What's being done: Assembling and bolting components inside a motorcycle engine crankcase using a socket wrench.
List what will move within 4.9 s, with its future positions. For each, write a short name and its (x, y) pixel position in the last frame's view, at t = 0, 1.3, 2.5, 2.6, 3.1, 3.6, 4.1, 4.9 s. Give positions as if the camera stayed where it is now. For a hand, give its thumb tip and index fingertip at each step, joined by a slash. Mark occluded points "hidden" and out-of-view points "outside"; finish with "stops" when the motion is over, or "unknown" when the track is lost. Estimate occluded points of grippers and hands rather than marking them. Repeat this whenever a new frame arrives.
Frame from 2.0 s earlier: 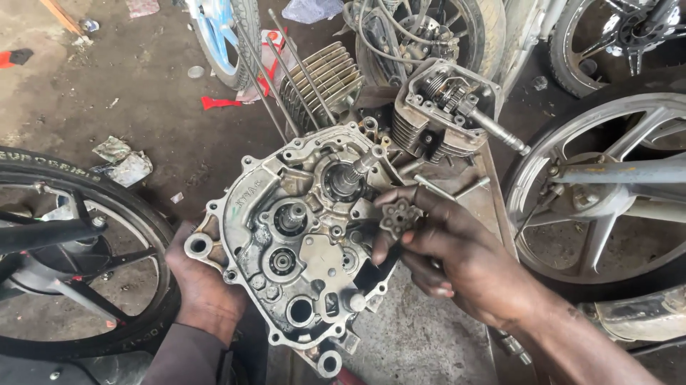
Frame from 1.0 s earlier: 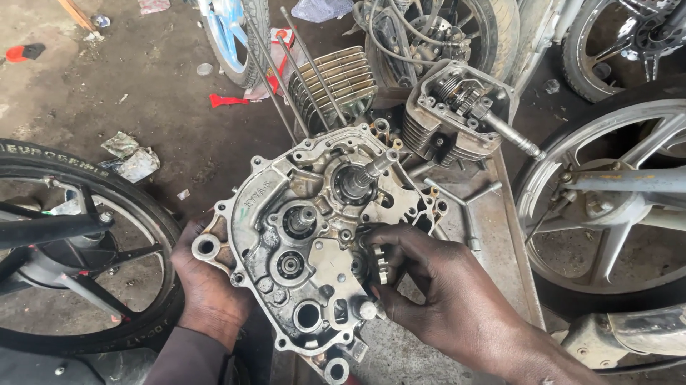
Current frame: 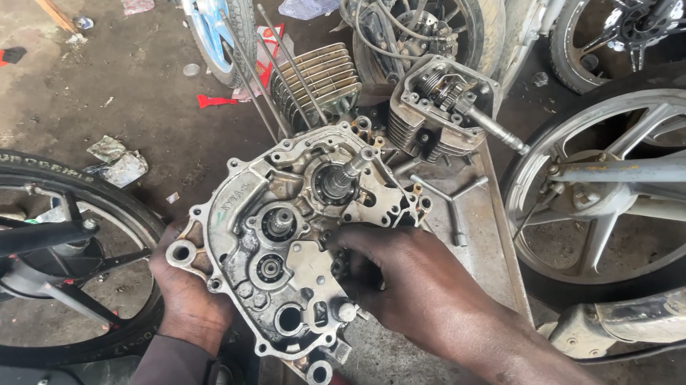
left hand: (188, 218)/(218, 202) (184, 219)/(213, 204) (186, 220)/(208, 211) (184, 220)/(208, 209) (185, 220)/(208, 210) (191, 222)/(189, 245) (185, 218)/(212, 207) (186, 217)/(217, 205)
right hand: (351, 286)/(329, 262) (342, 284)/(332, 268) (360, 282)/(334, 269) (359, 281)/(334, 266) (358, 295)/(347, 286) (361, 294)/(352, 285) (358, 291)/(356, 288) (346, 286)/(345, 277)

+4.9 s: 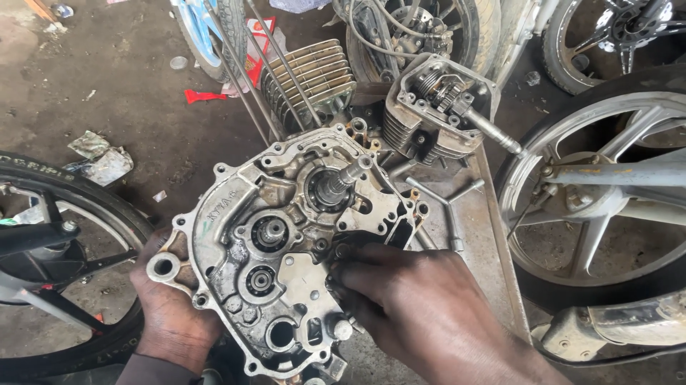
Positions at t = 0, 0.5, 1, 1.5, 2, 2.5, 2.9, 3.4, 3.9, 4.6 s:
left hand: (171, 223)/(205, 209) (173, 227)/(201, 215) (172, 225)/(187, 234) (173, 227)/(198, 217) (174, 225)/(207, 202) (171, 225)/(208, 198) (170, 222)/(208, 197) (173, 225)/(176, 249) (170, 224)/(206, 200) (172, 224)/(207, 204)
right hand: (341, 298)/(341, 287) (332, 299)/(324, 276) (341, 300)/(339, 268) (337, 301)/(329, 268) (337, 297)/(329, 270) (336, 297)/(326, 273) (338, 298)/(336, 288) (336, 295)/(329, 287) (343, 305)/(328, 288) (347, 310)/(331, 287)

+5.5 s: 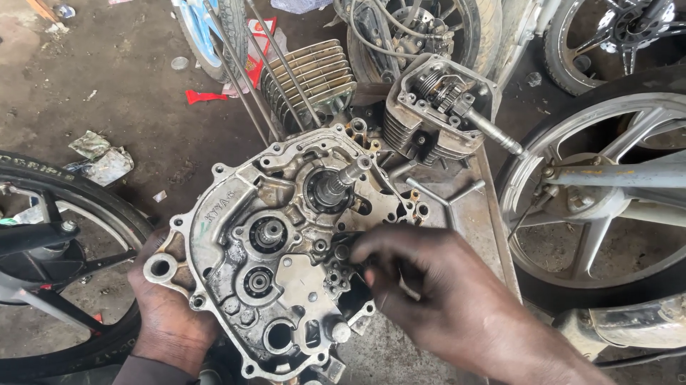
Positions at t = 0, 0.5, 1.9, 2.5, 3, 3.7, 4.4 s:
left hand: (173, 226)/(210, 203) (174, 223)/(210, 200) (177, 224)/(210, 206) (179, 223)/(213, 205) (176, 223)/(205, 210) (178, 222)/(207, 209) (177, 221)/(197, 224)
right hand: (374, 295)/(347, 269) (365, 274)/(363, 260) (363, 294)/(338, 291) (334, 292)/(330, 268) (339, 288)/(342, 279) (334, 293)/(344, 281) (332, 290)/(346, 282)

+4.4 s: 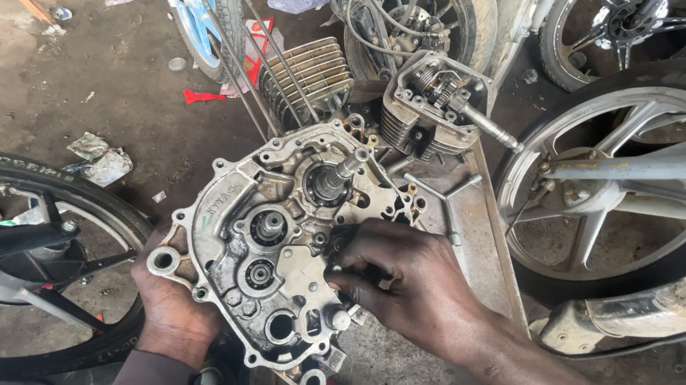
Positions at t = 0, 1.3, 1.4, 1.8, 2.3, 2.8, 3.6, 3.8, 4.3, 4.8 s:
left hand: (172, 219)/(193, 221) (170, 220)/(209, 188) (172, 221)/(210, 186) (171, 221)/(211, 180) (173, 220)/(212, 184) stops

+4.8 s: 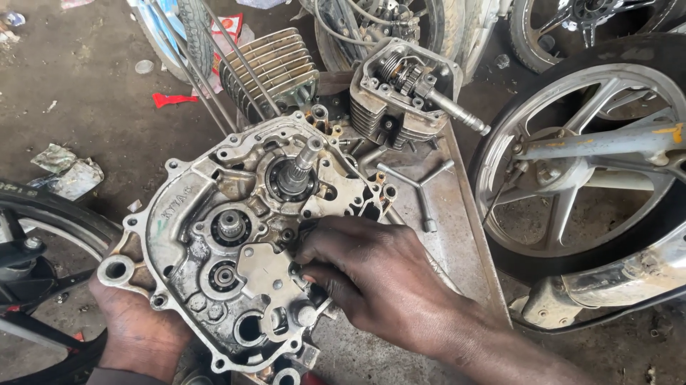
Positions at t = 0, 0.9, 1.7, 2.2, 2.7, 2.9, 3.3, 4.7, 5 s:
left hand: (134, 229)/(174, 190) (137, 226)/(178, 186) (136, 225)/(178, 191) (137, 224)/(178, 186) (138, 225)/(177, 192) (139, 223)/(183, 186) (140, 222)/(184, 183) (141, 233)/(166, 216) (138, 224)/(186, 187)
right hand: (298, 272)/(305, 264) (295, 275)/(298, 262) (305, 268)/(299, 266) (301, 271)/(304, 266) (306, 272)/(298, 263) (307, 273)/(303, 261) (300, 268)/(312, 260) (423, 203)/(417, 185) (427, 191)/(420, 180)

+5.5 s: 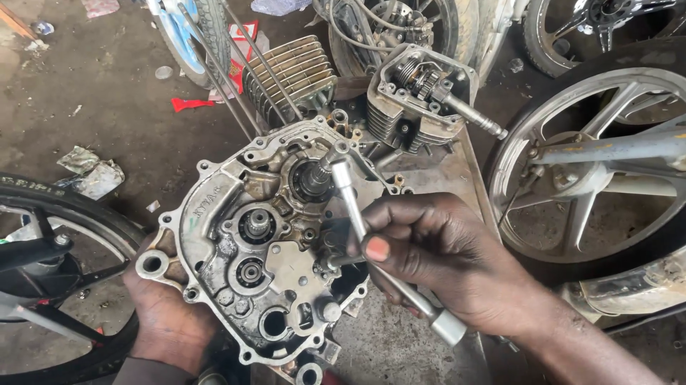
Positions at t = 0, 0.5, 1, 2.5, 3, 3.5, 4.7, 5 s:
Y-shaped socket wrench: (367, 251) (361, 249) (364, 251) (354, 253) (349, 255) (343, 255) (366, 251) (360, 255)
right hand: (368, 253)/(355, 261) (354, 247)/(347, 261) (357, 245)/(346, 271) (372, 276)/(346, 264) (349, 282)/(364, 284) (354, 272)/(383, 283) (368, 287)/(341, 280) (368, 280)/(330, 283)

